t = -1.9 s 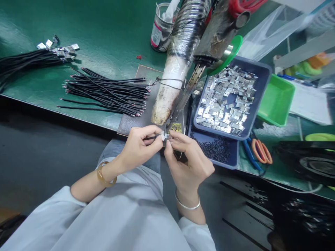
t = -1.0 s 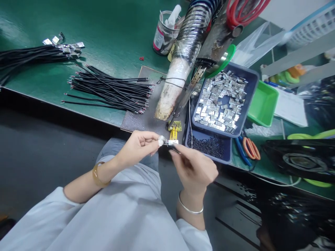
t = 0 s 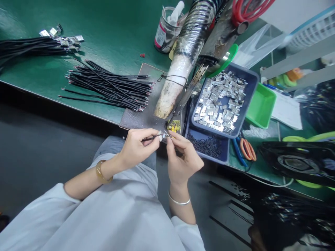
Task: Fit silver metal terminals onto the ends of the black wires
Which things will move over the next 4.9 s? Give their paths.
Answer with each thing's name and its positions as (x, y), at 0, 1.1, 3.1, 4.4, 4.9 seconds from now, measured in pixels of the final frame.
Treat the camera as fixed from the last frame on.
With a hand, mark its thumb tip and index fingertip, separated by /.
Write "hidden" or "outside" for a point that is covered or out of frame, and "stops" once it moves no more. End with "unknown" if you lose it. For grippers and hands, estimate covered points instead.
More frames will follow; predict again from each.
black wire with silver terminal: (150, 138) (152, 130) hidden hidden hidden
left hand: (159, 136)/(161, 142) (161, 128)/(164, 133) (128, 99)/(131, 102) unknown
right hand: (167, 139)/(168, 140) (167, 137)/(168, 140) (233, 112)/(237, 116) (208, 135)/(206, 139) (209, 135)/(211, 143)

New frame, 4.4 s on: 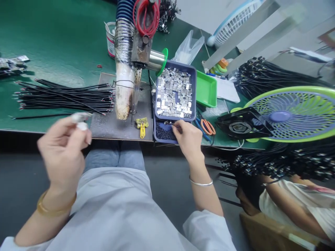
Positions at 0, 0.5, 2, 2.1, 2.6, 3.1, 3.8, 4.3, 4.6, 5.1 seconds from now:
black wire: hidden (116, 142) (122, 147) (121, 147) (123, 148) (120, 146) (120, 141) (120, 136) (119, 134) (119, 133)
silver metal terminal: hidden hidden (133, 138) (133, 138) (133, 138) (140, 138) (136, 135) (135, 129) (135, 126) (135, 125)
thin silver solder wire: hidden hidden hidden hidden hidden (147, 122) hidden hidden hidden (140, 121)
right hand: (173, 125)/(173, 129) (173, 125)/(176, 131) (138, 144)/(133, 144) (138, 145)/(133, 144) (137, 145)/(136, 148) (145, 146)/(145, 146) (141, 141)/(141, 142) (135, 137)/(132, 139) (135, 133)/(132, 136) (133, 134)/(130, 137)

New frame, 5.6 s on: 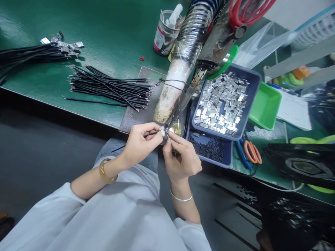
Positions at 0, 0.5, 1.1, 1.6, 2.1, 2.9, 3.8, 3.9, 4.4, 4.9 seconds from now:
black wire: (151, 133) (151, 136) (151, 135) (151, 133) (152, 133) (151, 132) (151, 133) (151, 134) (150, 142) (147, 158)
silver metal terminal: (171, 130) (170, 133) (169, 133) (169, 132) (170, 131) (168, 133) (169, 133) (169, 134) (167, 143) (170, 164)
thin silver solder wire: (178, 126) (179, 126) (180, 124) (178, 122) (178, 123) (178, 123) (175, 124) (176, 125) (182, 128) (187, 131)
left hand: (165, 134)/(167, 138) (163, 138)/(166, 142) (162, 134)/(166, 138) (162, 133)/(162, 141) (163, 131)/(164, 137) (162, 133)/(163, 140) (161, 134)/(167, 138) (161, 135)/(166, 139) (168, 144)/(161, 150) (161, 165)/(160, 169)
right hand: (167, 138)/(165, 143) (167, 142)/(166, 147) (170, 137)/(169, 142) (170, 136)/(170, 141) (169, 136)/(169, 142) (169, 137)/(169, 144) (168, 136)/(169, 142) (167, 138)/(168, 143) (171, 146)/(173, 150) (181, 159)/(176, 166)

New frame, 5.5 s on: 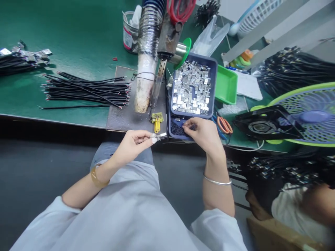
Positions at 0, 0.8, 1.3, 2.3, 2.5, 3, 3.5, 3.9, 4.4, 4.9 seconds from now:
black wire: (143, 139) (146, 140) (146, 142) (135, 133) (135, 129) (135, 128) (135, 127) (103, 141) (159, 147) (133, 143)
silver metal terminal: (163, 135) (158, 137) (157, 136) (151, 129) (151, 125) (151, 123) (150, 124) hidden hidden hidden
thin silver solder wire: (163, 119) (160, 121) (159, 124) (156, 116) (155, 115) (155, 116) (155, 116) (162, 119) stops
left hand: (161, 143)/(156, 143) (151, 138)/(152, 144) (149, 139)/(150, 145) (146, 130)/(150, 135) (146, 126)/(149, 130) (144, 125)/(148, 127) (145, 125)/(150, 129) (150, 155)/(151, 162) (160, 185)/(155, 192) (150, 142)/(150, 146)
right hand: (185, 127)/(184, 128) (162, 133)/(157, 140) (157, 133)/(155, 142) (156, 132)/(157, 134) (154, 128)/(155, 131) (153, 125)/(154, 128) (153, 127)/(155, 132) (170, 134)/(172, 139) (150, 151)/(156, 161) (144, 151)/(145, 160)

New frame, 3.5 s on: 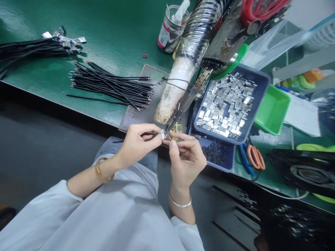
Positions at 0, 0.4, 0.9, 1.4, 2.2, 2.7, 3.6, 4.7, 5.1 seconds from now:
black wire: (150, 134) (113, 138) (172, 164) (145, 154) (134, 137) (144, 139) (148, 140) (151, 131) (150, 132)
silver metal terminal: hidden hidden hidden hidden (221, 111) (226, 135) (167, 146) (173, 132) (171, 132)
thin silver solder wire: (176, 128) (185, 134) (185, 134) (185, 134) hidden hidden hidden hidden hidden
left hand: (162, 135)/(166, 140) (158, 168)/(157, 176) (162, 205)/(154, 209) (164, 160)/(164, 163) (156, 145)/(149, 143) (163, 144)/(156, 145) (166, 147)/(160, 146) (167, 133)/(166, 138) (164, 134)/(166, 138)
right hand: (171, 140)/(171, 146) (190, 155)/(192, 162) (161, 168)/(165, 181) (154, 166)/(154, 176) (218, 111)/(221, 114) (217, 131)/(224, 141) (170, 153)/(170, 155) (170, 140)/(168, 147) (169, 142)/(167, 150)

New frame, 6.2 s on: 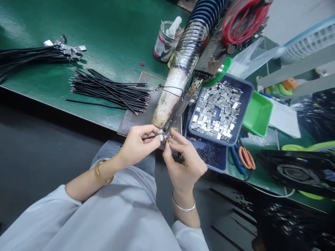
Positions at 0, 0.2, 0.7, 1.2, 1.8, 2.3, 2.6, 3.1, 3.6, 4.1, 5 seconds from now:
black wire: (150, 137) (150, 137) (149, 138) (149, 141) (148, 141) (146, 149) (147, 143) (150, 138) (150, 140) stops
silver metal terminal: (167, 136) (167, 136) (166, 137) (167, 137) (168, 144) (167, 147) (165, 141) (165, 135) stops
left hand: (166, 139)/(164, 140) (164, 140)/(163, 142) (161, 140)/(162, 143) (158, 137)/(161, 145) (163, 146)/(161, 148) (158, 149)/(162, 155) (157, 143)/(157, 149) (159, 136)/(162, 140) (157, 138)/(159, 145) (158, 136)/(159, 145) (159, 135)/(159, 143)
right hand: (167, 143)/(166, 147) (167, 143)/(166, 147) (167, 143)/(168, 148) (166, 142)/(166, 145) (168, 146)/(166, 150) (175, 147)/(177, 149) (165, 145)/(164, 147) (164, 139)/(165, 144) stops

